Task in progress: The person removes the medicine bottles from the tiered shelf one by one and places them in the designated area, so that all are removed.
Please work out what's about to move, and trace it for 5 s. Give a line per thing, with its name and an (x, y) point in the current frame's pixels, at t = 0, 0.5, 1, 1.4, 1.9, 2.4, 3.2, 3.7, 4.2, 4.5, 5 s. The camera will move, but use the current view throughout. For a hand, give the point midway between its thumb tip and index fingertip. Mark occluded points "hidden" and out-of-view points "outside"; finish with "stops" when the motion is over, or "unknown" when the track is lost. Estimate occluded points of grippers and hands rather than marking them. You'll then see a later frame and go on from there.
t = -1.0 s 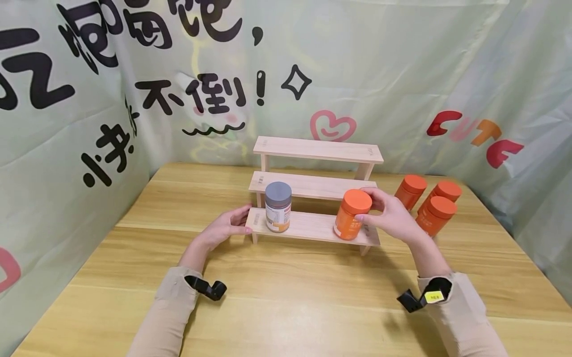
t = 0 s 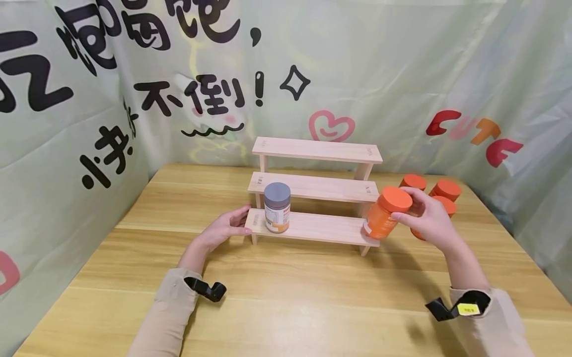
orange medicine bottle: (387, 213) (415, 220) (426, 232) (430, 238) stops
right hand: (399, 203) (428, 211) (442, 223) (446, 229) (445, 231) (448, 227) (447, 207) (398, 194) (349, 190) (327, 191) (296, 196)

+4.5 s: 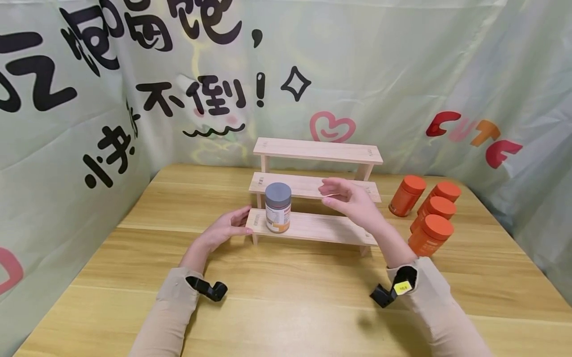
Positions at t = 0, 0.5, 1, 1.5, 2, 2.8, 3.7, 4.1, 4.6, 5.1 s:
gray-lidded medicine bottle with white label: (278, 208) (278, 208) (278, 208) (278, 208) (279, 208) (288, 207) (324, 203) (348, 198) (377, 194) (401, 190)
right hand: (327, 191) (296, 196) (283, 200) (280, 201) (282, 201) (293, 199) (330, 192) (355, 187) (386, 182) (412, 179)

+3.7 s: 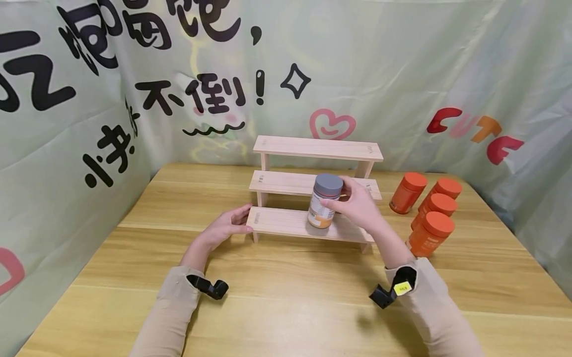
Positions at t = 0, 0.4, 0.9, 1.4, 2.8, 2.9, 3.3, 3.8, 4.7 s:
gray-lidded medicine bottle with white label: (324, 201) (348, 196) (377, 192) (401, 187) (465, 191) (469, 192) (478, 196) (488, 208) hidden
right hand: (331, 190) (355, 185) (387, 180) (413, 176) (480, 183) (483, 184) (494, 188) (503, 203) unknown

